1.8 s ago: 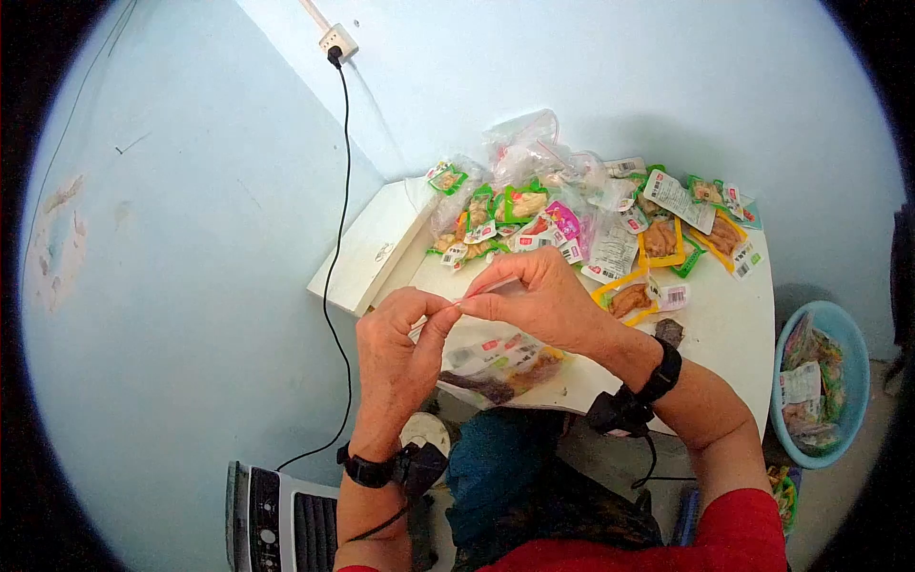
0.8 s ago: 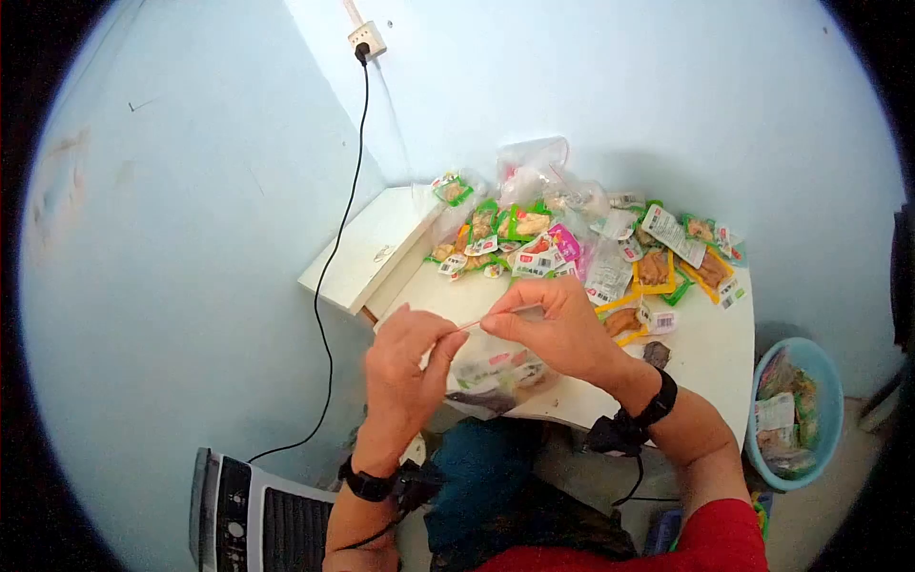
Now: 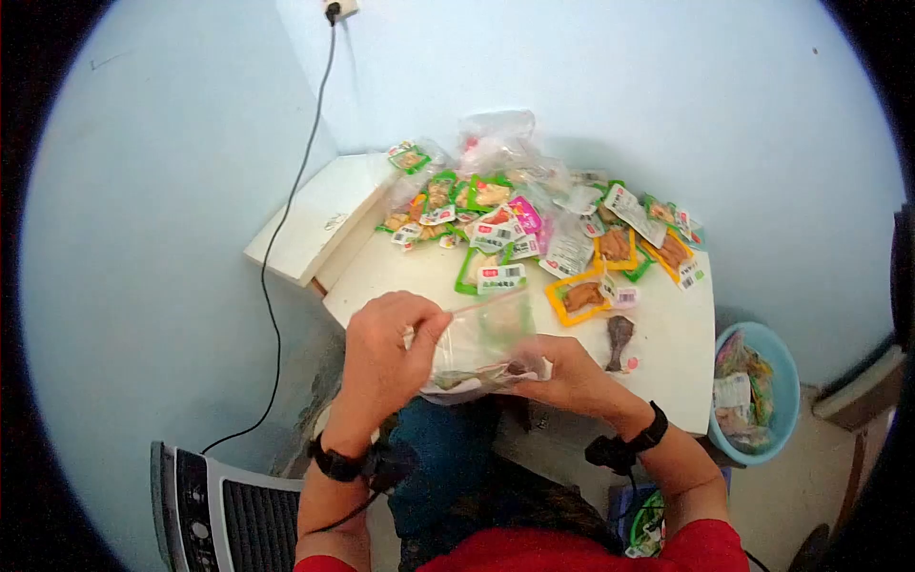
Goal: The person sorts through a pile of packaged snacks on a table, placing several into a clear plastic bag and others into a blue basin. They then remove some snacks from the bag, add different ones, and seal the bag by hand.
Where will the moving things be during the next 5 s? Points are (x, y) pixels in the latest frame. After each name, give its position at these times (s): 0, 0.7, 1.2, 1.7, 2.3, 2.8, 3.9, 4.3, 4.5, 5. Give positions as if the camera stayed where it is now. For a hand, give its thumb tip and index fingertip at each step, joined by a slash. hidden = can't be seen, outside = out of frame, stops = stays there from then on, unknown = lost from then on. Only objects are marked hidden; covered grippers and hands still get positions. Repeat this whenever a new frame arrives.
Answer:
clear zip bag filled with snacks: (483, 350) (471, 386) (758, 330) (792, 401) (794, 392) (781, 390) stops
clear plastic zip bag: (540, 179) (540, 179) (540, 179) (540, 179) (540, 179) (540, 179) (540, 179) (540, 179) (561, 196) (540, 268)
left hand: (442, 318)/(431, 318) (462, 344)/(461, 349) (555, 356)/(552, 368) (584, 351)/(578, 359) (585, 351)/(578, 356) (586, 350)/(578, 356) (578, 346)/(571, 359) (565, 349)/(563, 361) (561, 346)/(559, 358) (488, 321)/(544, 313)
right hand: (511, 395)/(503, 357) (515, 389)/(502, 364) (771, 347)/(764, 337) (797, 404)/(796, 404) (807, 389)/(812, 385) (800, 383)/(810, 364) (659, 311)/(653, 289) (561, 235)/(568, 214) (563, 214)/(573, 207) (595, 240)/(594, 211)

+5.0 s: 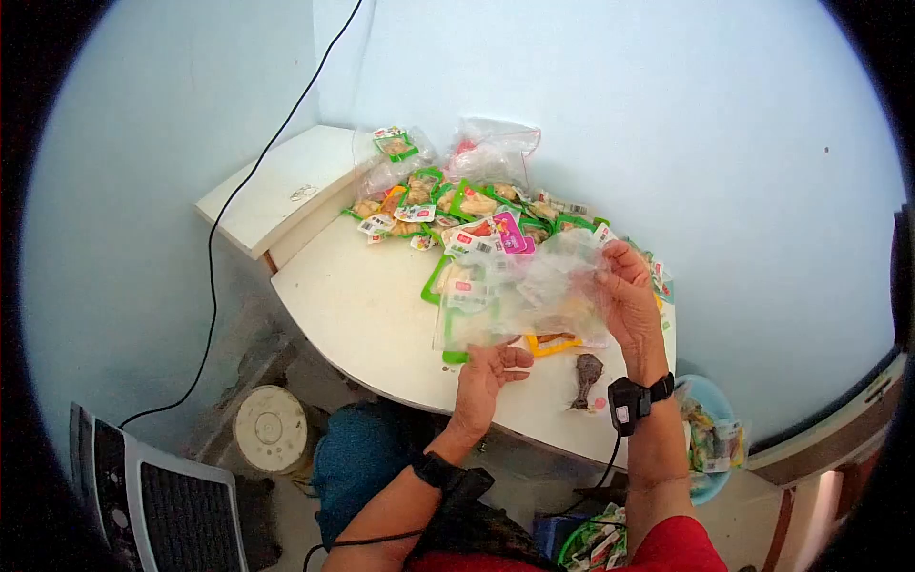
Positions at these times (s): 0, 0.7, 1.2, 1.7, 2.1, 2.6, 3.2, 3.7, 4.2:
clear plastic zip bag: (526, 293) (520, 332) (518, 343) (480, 307) (478, 311) (472, 326) (378, 310) (408, 312) (409, 319)
left hand: (464, 340)/(520, 341) (476, 350)/(476, 337) (455, 362)/(460, 354) (411, 340)/(417, 339) (393, 343)/(413, 337) (427, 357)/(425, 345) (367, 284)/(377, 259) (448, 329)/(451, 310) (460, 367)/(467, 354)
right hand: (599, 279)/(603, 249) (596, 318)/(576, 267) (601, 274)/(593, 277) (569, 305)/(555, 307) (559, 314)/(552, 312) (557, 322)/(549, 316) (546, 319)/(538, 314) (488, 373)/(464, 352) (489, 372)/(470, 319)

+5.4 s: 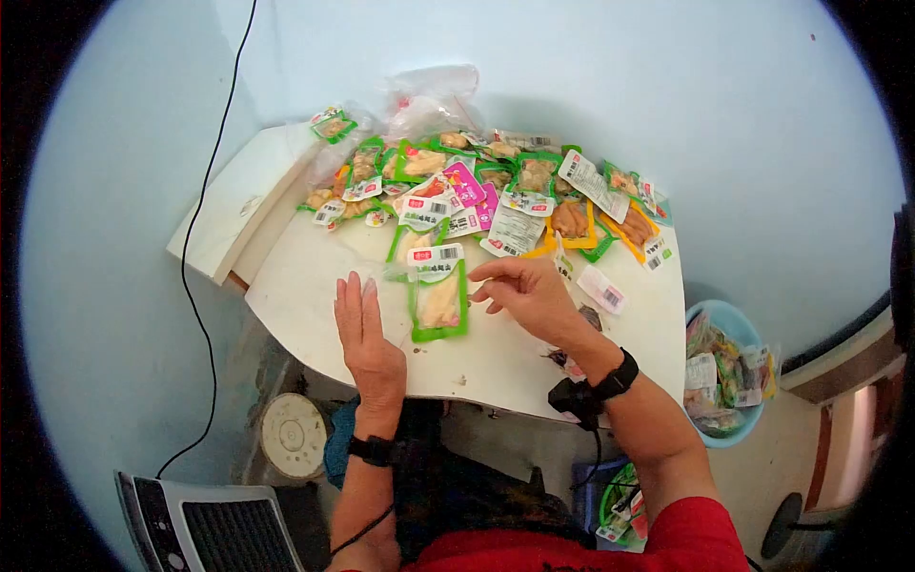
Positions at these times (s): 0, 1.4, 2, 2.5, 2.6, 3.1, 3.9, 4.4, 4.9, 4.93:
clear plastic zip bag: (365, 279) (321, 274) (323, 278) (323, 285) stops
green snack packet with pale chunks: (535, 180) (526, 166) (475, 227) (403, 285) (359, 285) (339, 283) (293, 296) stops
left hand: (367, 328)/(370, 281) (365, 299)/(356, 265) (367, 306)/(351, 267) (380, 314)/(358, 270) (380, 317)/(361, 269) (378, 324)/(367, 273) (364, 310)/(361, 280) (360, 321)/(355, 283) stops
right hand: (486, 287)/(471, 279) (532, 204)/(520, 180) (506, 226)/(503, 199) (420, 293)/(414, 272) (406, 289)/(402, 274) (395, 281)/(381, 273) (357, 312)/(356, 293) (444, 255)/(441, 231) (468, 272)/(470, 255) (472, 271)/(474, 254)

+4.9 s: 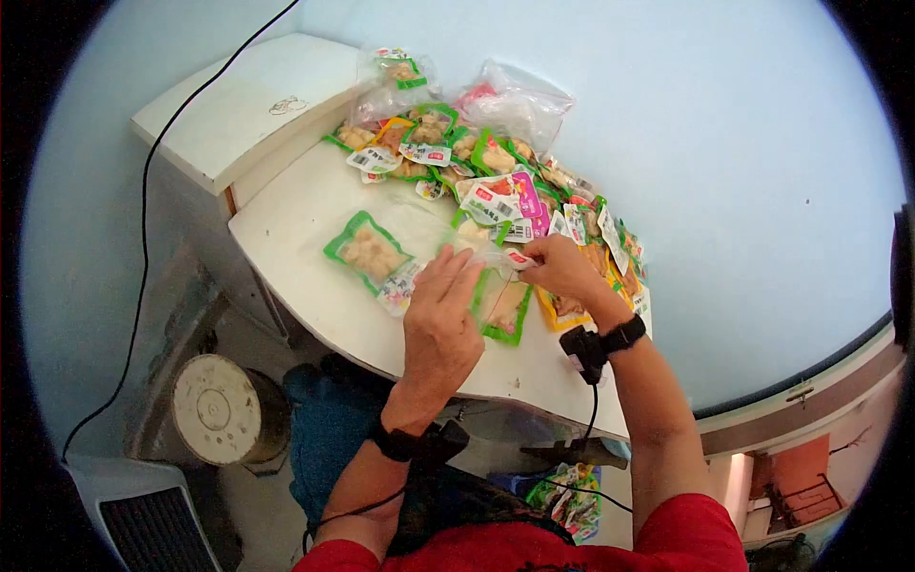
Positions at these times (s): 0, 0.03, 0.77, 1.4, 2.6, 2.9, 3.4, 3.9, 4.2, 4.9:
clear plastic zip bag: (405, 255) (404, 255) (403, 254) (401, 257) (425, 265) (428, 263) (423, 260) (418, 264) (413, 259) (399, 252)
green snack packet with pale chunks: (372, 257) (371, 258) (369, 259) (349, 247) hidden hidden hidden hidden hidden hidden
green chicken feet packet with white label: (508, 297) (512, 299) (534, 306) (403, 268) (403, 271) (409, 270) (404, 267) (397, 270) (387, 267) (364, 266)
dark drumstick in clear packet: (598, 350) (598, 350) (598, 350) (598, 350) (598, 350) (609, 346) (610, 347) (613, 364) (576, 347) (428, 251)
left hand: (448, 306)/(476, 259) (450, 307)/(477, 259) (468, 310)/(476, 255) (518, 323)/(499, 262) (472, 300)/(489, 262) (469, 302)/(486, 262) (470, 301)/(487, 262) (468, 301)/(484, 261) (475, 312)/(491, 263) (490, 314)/(498, 267)
right hand: (524, 280)/(525, 264) (532, 281)/(532, 265) (567, 328)/(560, 298) (460, 327)/(454, 294) (621, 329)/(633, 322) (608, 342)/(639, 313) (605, 349)/(626, 326) (637, 358)/(631, 349) (609, 358)/(599, 340) (492, 306)/(480, 284)

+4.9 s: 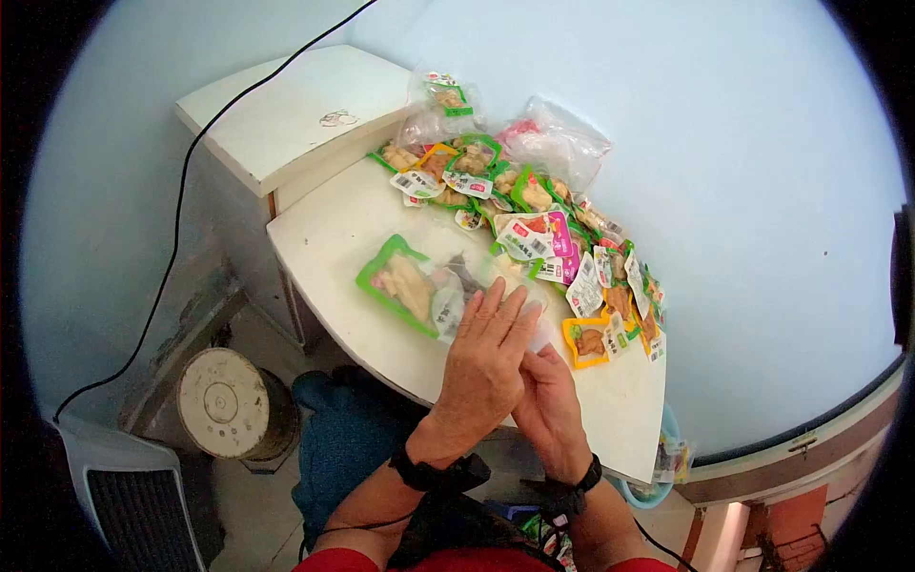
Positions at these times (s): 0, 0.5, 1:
dark drumstick in clear packet: (475, 283) (458, 261) (459, 266)
right hand: (522, 340)/(512, 318) (501, 320)/(494, 312) (498, 315)/(492, 311)

